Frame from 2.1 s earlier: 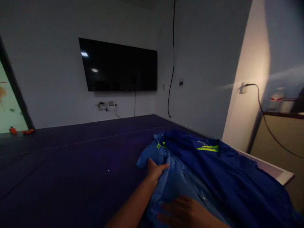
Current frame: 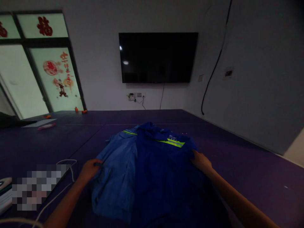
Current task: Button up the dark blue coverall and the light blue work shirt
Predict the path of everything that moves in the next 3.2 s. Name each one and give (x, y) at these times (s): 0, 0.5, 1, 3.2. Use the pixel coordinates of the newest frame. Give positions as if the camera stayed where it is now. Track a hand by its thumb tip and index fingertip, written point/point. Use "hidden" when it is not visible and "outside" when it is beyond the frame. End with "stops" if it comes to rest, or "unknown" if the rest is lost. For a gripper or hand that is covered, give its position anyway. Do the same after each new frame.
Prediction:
dark blue coverall with reflective stripe: (166, 177) (165, 173) (161, 156) (154, 151)
light blue work shirt: (116, 174) (116, 170) hidden (125, 162)
left hand: (97, 169)/(103, 165) (106, 140)/(107, 142) unknown
right hand: (193, 158)/(193, 151) (190, 150)/(188, 151) (193, 154)/(189, 150) (169, 135)/(170, 129)

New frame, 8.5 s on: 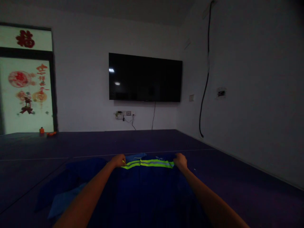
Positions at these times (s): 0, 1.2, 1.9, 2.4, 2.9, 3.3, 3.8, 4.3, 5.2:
dark blue coverall with reflective stripe: (147, 196) outside outside outside outside outside outside outside outside
right hand: (177, 160)/(174, 156) (176, 213)/(165, 195) outside outside unknown

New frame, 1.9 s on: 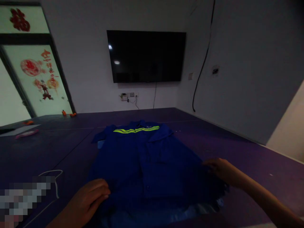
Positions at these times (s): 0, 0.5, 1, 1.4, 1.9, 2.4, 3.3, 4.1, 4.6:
dark blue coverall with reflective stripe: (147, 168) (142, 167) (143, 166) (143, 166) (142, 169) (143, 173) (141, 160) stops
left hand: (107, 197)/(112, 198) (130, 152)/(132, 147) (129, 158)/(127, 153) (127, 156)/(125, 150) (99, 179)/(90, 170) (93, 191)/(91, 178) (136, 137)/(136, 137) (137, 138)/(136, 138) (136, 137)/(138, 135)
right hand: (209, 170)/(200, 164) (151, 165)/(153, 160) unknown

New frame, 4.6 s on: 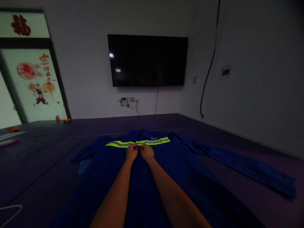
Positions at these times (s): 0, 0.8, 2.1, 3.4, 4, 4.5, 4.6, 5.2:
dark blue coverall with reflective stripe: (141, 182) (140, 179) stops

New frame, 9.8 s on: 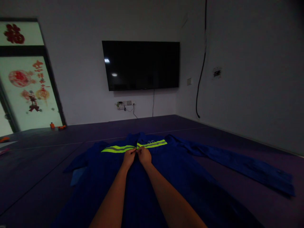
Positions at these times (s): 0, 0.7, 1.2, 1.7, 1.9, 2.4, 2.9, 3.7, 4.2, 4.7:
dark blue coverall with reflective stripe: (138, 184) (139, 184) (138, 184) (139, 192) (139, 194) (139, 194) (139, 196) stops
left hand: (136, 152)/(138, 148) (137, 152)/(139, 148) (137, 152)/(138, 147) (136, 168)/(136, 157) (136, 169)/(135, 159) (136, 167)/(136, 164) (135, 169)/(136, 171) (136, 171)/(137, 170) (137, 171)/(137, 173) (138, 170)/(138, 173)
right hand: (138, 151)/(138, 153) (139, 151)/(139, 153) (138, 151)/(137, 154) (141, 167)/(138, 163) (141, 169)/(137, 165) (139, 169)/(138, 168) (140, 169)/(138, 170) (142, 169)/(139, 170) (142, 169)/(138, 167) (145, 168)/(138, 169)

